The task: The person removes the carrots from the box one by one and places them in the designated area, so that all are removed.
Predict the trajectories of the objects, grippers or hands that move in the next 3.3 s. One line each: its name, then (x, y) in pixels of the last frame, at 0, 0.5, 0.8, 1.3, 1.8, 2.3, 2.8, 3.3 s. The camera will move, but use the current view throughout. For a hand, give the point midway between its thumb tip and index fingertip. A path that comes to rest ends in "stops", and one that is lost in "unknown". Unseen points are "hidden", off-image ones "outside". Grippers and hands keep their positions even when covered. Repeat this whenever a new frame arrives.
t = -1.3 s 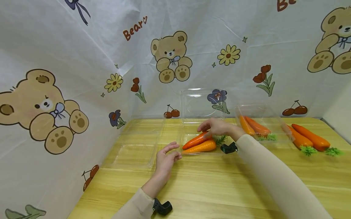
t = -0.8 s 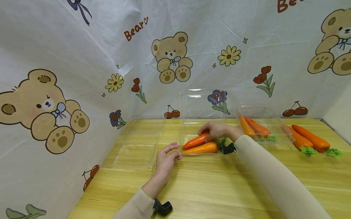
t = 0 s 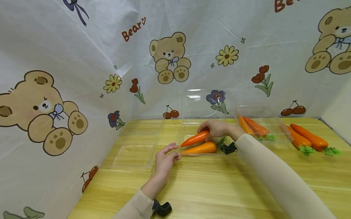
dark orange toy carrot: (197, 137) (197, 134) (198, 132) (204, 124) (215, 122) (234, 115) (260, 109) (283, 108)
right hand: (205, 138) (204, 134) (204, 133) (210, 125) (221, 123) (239, 116) (267, 111) (290, 109)

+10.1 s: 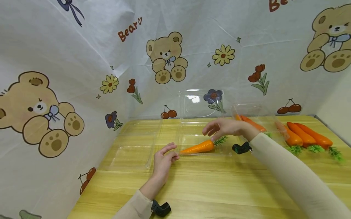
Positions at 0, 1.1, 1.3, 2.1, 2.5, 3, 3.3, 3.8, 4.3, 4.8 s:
light orange toy carrot: (200, 148) (200, 149) (199, 148) (199, 147) (197, 144) (199, 139) (203, 136) (211, 134) (220, 133) (234, 130)
right hand: (210, 138) (207, 148) (208, 149) (208, 148) (206, 145) (208, 141) (211, 138) (219, 136) (228, 136) (241, 133)

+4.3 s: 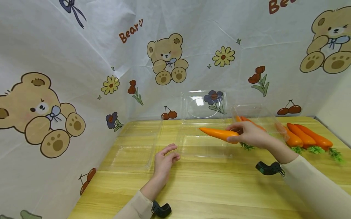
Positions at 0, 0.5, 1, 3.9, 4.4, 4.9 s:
light orange toy carrot: (220, 134) (234, 131) (250, 127) hidden (328, 138) (328, 138)
right hand: (229, 137) (241, 133) (258, 130) unknown

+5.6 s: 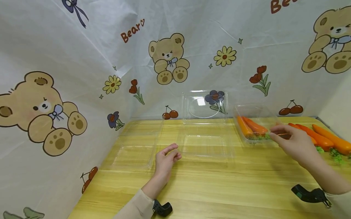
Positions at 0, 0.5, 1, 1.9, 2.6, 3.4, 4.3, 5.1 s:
open clear plastic clamshell box: (205, 133) (205, 133) (206, 134) (200, 140) (189, 144) (183, 145) stops
left hand: (180, 149) (180, 149) (180, 150) (173, 155) (162, 157) (154, 158) (165, 155) (199, 152)
right hand: (272, 133) (248, 144) (235, 147) (230, 149) (219, 152) (213, 152) (218, 153) (247, 151)

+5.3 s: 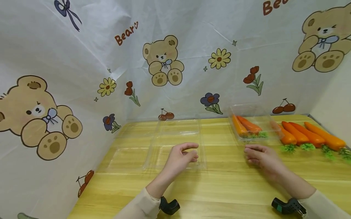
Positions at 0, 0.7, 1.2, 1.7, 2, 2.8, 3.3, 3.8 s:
closed clear plastic box with two carrots: (252, 125) (252, 125) (253, 124) (250, 127) (248, 129) (244, 131) (242, 132) (239, 133)
left hand: (201, 150) (230, 145) (234, 141) (236, 139) (232, 135) (228, 134) (232, 137) (236, 141)
right hand: (247, 148) (258, 141) (258, 140) (259, 144) (260, 146) (262, 147) stops

